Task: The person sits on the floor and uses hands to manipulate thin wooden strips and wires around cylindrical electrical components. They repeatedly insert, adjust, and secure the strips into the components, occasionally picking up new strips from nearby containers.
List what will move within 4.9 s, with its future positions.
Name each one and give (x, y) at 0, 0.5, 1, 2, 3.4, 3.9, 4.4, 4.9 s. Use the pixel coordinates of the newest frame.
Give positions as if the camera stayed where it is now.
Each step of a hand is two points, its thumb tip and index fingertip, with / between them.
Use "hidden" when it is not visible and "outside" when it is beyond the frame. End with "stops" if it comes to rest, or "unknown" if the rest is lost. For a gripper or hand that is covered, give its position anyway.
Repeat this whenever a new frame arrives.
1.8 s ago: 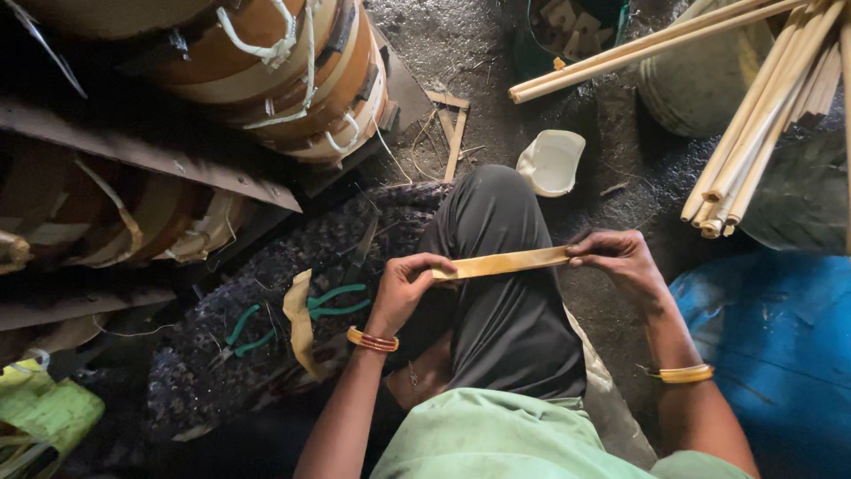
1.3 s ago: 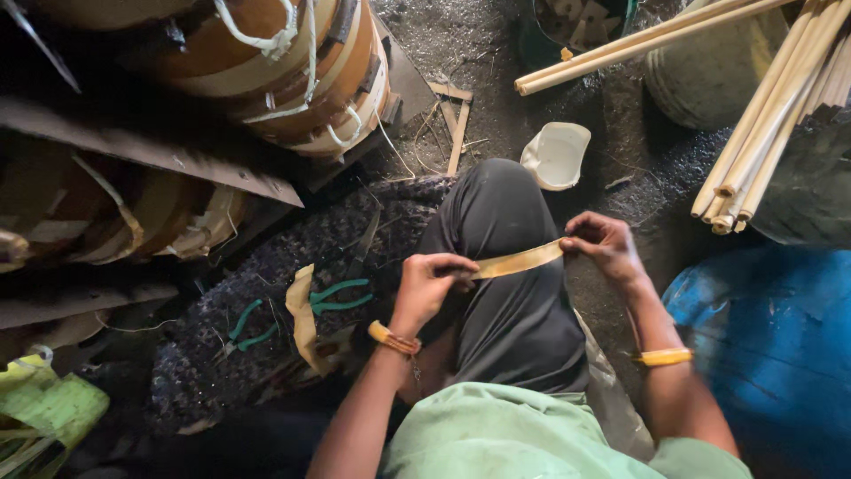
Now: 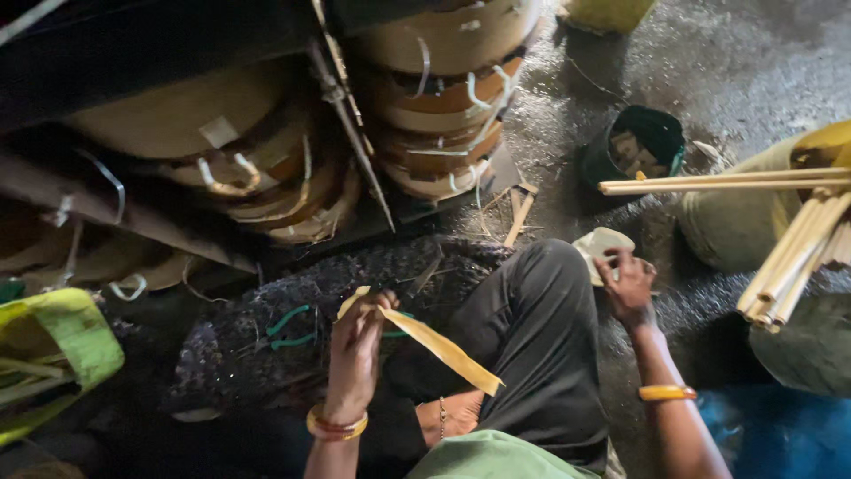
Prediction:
tan paper strip: (441, 349) (441, 357) (451, 338) (549, 217) (488, 149) (502, 153) (516, 149) (547, 137)
left hand: (377, 318)/(385, 311) (430, 284)/(429, 270) (431, 272)/(437, 261) (515, 146)/(518, 139) (490, 142)/(482, 142) (488, 168)/(501, 149) (517, 150)/(505, 132) (502, 177)/(491, 151)
right hand: (594, 261)/(606, 249) (478, 308)/(445, 274) (484, 295)/(458, 278) (537, 170)/(526, 167) (493, 161)/(488, 164) (509, 149)/(496, 154) (514, 169)/(500, 153) (515, 155)/(507, 150)

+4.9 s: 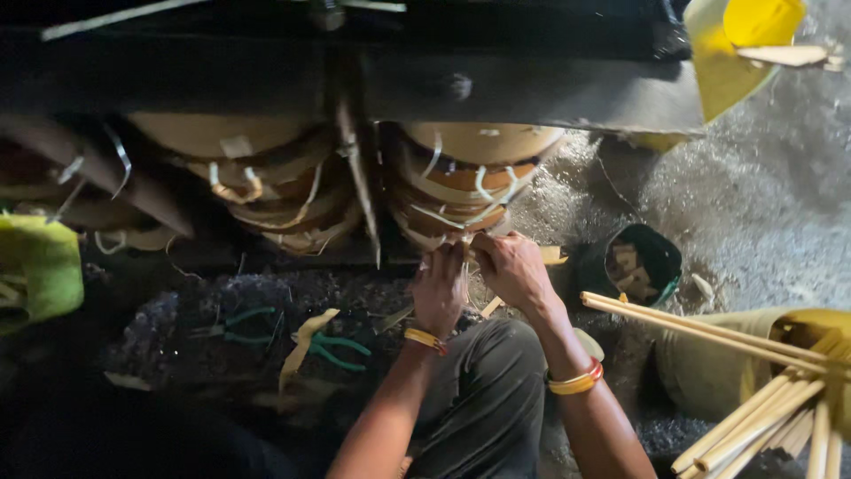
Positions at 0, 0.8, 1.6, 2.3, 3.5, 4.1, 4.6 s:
tan paper strip: (512, 249) (412, 209) (434, 221) (449, 249) (462, 273) (465, 263) (454, 244)
left hand: (462, 269)/(458, 243) (451, 243)/(429, 238) (450, 263)/(441, 244) (466, 264)/(461, 264) (444, 253)/(446, 242) (447, 256)/(444, 246) (448, 266)/(441, 256)
right hand: (475, 256)/(470, 248) (470, 251)/(455, 239) (463, 243)/(463, 238) (463, 246)/(463, 239) (463, 248)/(471, 227) (472, 266)/(465, 238) (460, 260)/(456, 247)

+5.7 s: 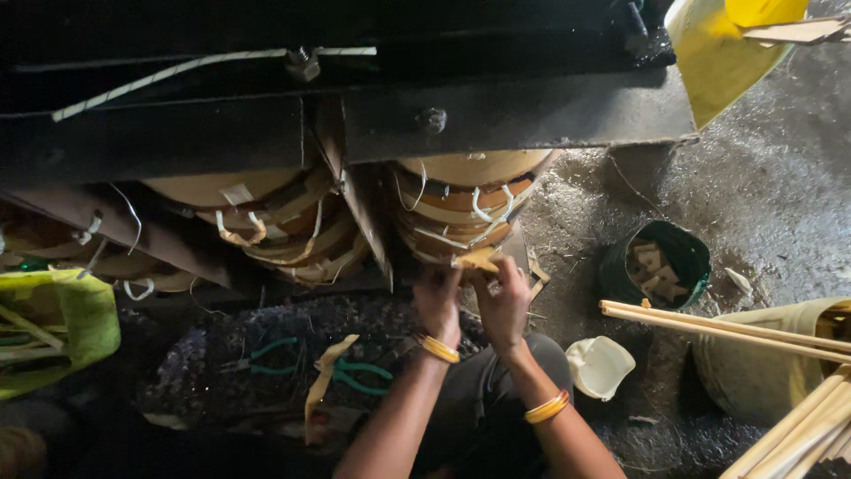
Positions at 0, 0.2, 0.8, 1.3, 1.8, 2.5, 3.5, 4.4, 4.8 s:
tan paper strip: (476, 259) (480, 264) (461, 283) (471, 299) (480, 257) (457, 315) (486, 258) (458, 284) (476, 259)
left hand: (458, 268)/(452, 260) (463, 263)/(455, 260) (458, 297)/(453, 289) (463, 287)/(462, 269) (465, 270)/(456, 262) (461, 294)/(452, 286) (468, 271)/(462, 265) (446, 274)/(449, 266) (461, 274)/(466, 266)
right hand: (478, 272)/(490, 262) (471, 284)/(471, 264) (482, 289)/(465, 271) (484, 283)/(471, 268) (478, 286)/(479, 266) (489, 300)/(470, 272) (474, 288)/(481, 264) (467, 290)/(467, 274) (482, 282)/(480, 272)

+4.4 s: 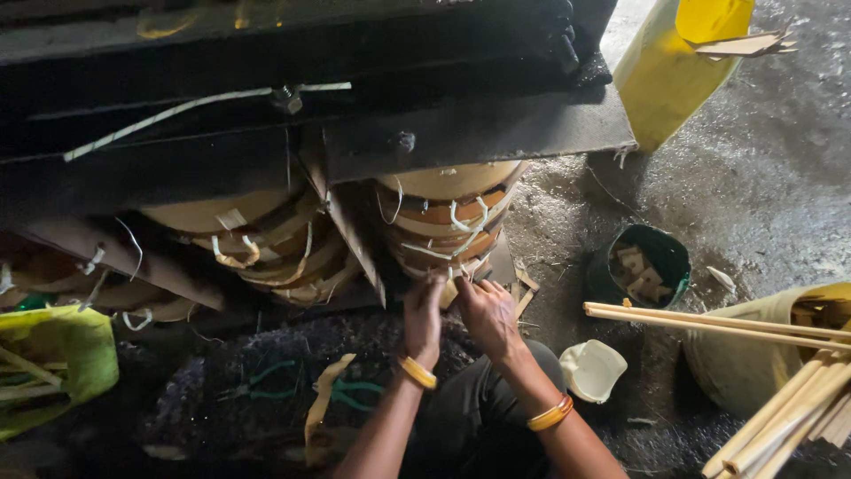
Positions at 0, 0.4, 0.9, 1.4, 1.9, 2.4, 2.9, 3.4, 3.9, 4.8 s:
tan paper strip: (449, 291) (465, 266) (464, 268) (456, 278) (457, 277) (451, 285) (440, 274) (437, 269) (434, 270) (442, 289)
right hand: (457, 296)/(456, 280) (471, 287)/(469, 279) (464, 297)/(467, 271) (455, 290)/(449, 277) (581, 387)/(601, 362) (558, 377)/(581, 348) (436, 292)/(437, 274) (427, 290)/(422, 276) (443, 268)/(437, 259) (448, 323)/(438, 279)

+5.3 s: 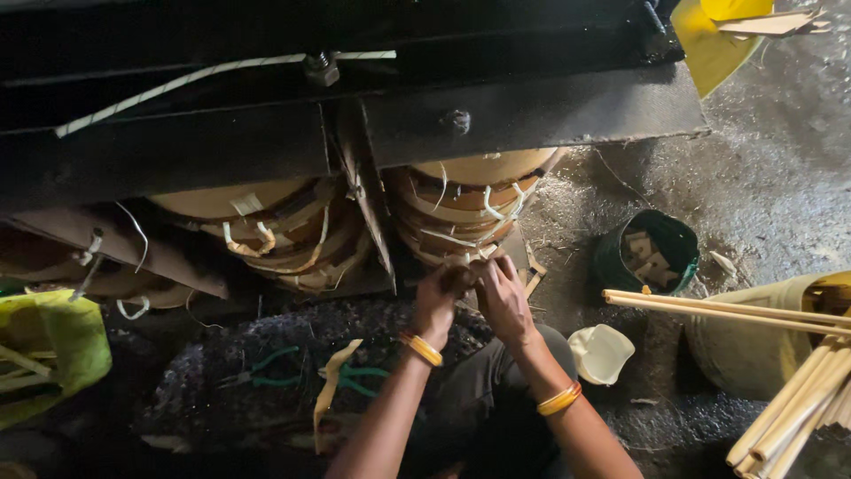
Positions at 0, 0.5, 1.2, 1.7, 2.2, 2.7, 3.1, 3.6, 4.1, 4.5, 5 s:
tan paper strip: (328, 385) (328, 385) (328, 385) (328, 385) (328, 385) (328, 385) (328, 385) (338, 387) (485, 397) (531, 415) (534, 418)
left hand: (468, 276)/(467, 273) (461, 273)/(463, 270) (462, 270)/(469, 260) (470, 266)/(470, 258) (466, 268)/(465, 256) (477, 279)/(482, 275) (455, 276)/(460, 277) (310, 420)/(311, 402) (413, 400)/(417, 389) (470, 399)/(481, 400) (487, 406)/(493, 411)
right hand: (478, 284)/(473, 265) (476, 279)/(470, 261) (474, 269)/(472, 262) (483, 275)/(480, 259) (482, 281)/(471, 263) (493, 286)/(497, 282) (447, 316)/(450, 304) (351, 364)/(360, 355) (545, 426)/(539, 411) (605, 447)/(596, 435) (600, 444)/(595, 430)

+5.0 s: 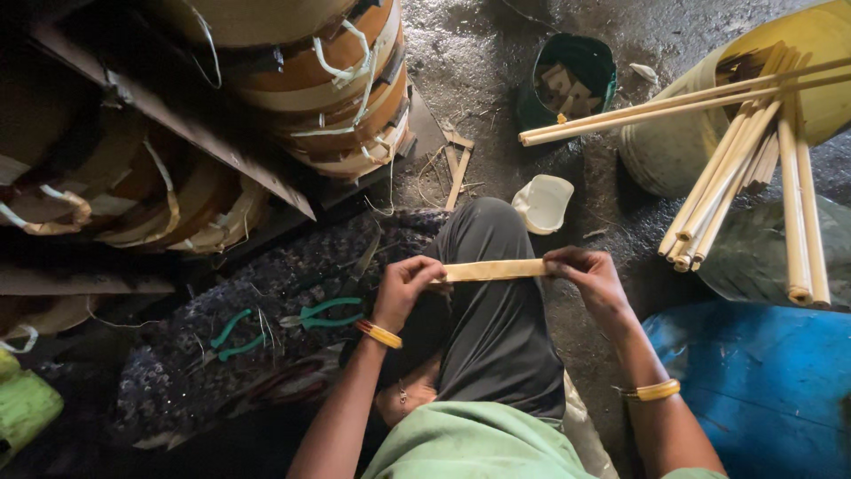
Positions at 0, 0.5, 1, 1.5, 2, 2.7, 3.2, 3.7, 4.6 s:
tan paper strip: (493, 270) (502, 273) (394, 300) (343, 290) (355, 321) (364, 337) (374, 209) (361, 163) (342, 122)
left hand: (437, 272)/(445, 274) (466, 280)/(469, 274) (352, 351)/(364, 342) (311, 371)/(322, 324) (289, 324)/(301, 317) (317, 285)/(326, 270) (319, 167)/(293, 138) (313, 122)/(310, 82) (315, 142)/(309, 112)
right hand: (553, 266)/(547, 257) (540, 260)/(538, 258) (525, 216)/(530, 182) (522, 226)/(533, 182) (507, 233)/(515, 192) (379, 286)/(337, 279) (363, 152)/(363, 163) (351, 129)/(352, 131) (337, 130)/(329, 117)

